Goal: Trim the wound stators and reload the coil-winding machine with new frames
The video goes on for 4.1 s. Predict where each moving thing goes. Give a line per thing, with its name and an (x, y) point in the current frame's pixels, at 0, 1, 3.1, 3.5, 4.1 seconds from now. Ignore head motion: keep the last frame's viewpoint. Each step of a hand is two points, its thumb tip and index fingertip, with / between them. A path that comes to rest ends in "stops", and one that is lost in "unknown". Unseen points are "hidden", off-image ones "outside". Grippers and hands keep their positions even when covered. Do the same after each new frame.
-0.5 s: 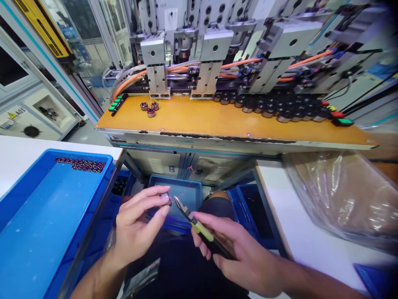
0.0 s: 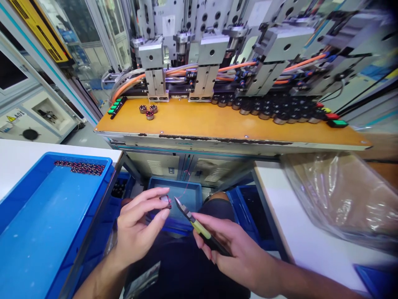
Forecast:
yellow-green and black cutting pliers: (199, 227) (196, 237) hidden hidden (186, 115)
copper-wound stator: (165, 202) (166, 211) (53, 226) (61, 182) (63, 172)
left hand: (162, 212)/(168, 206) (162, 224)/(153, 216) (61, 222)/(60, 216) (62, 175)/(61, 175) (69, 169)/(65, 167)
right hand: (203, 257)/(182, 225) (214, 271)/(198, 223) unknown

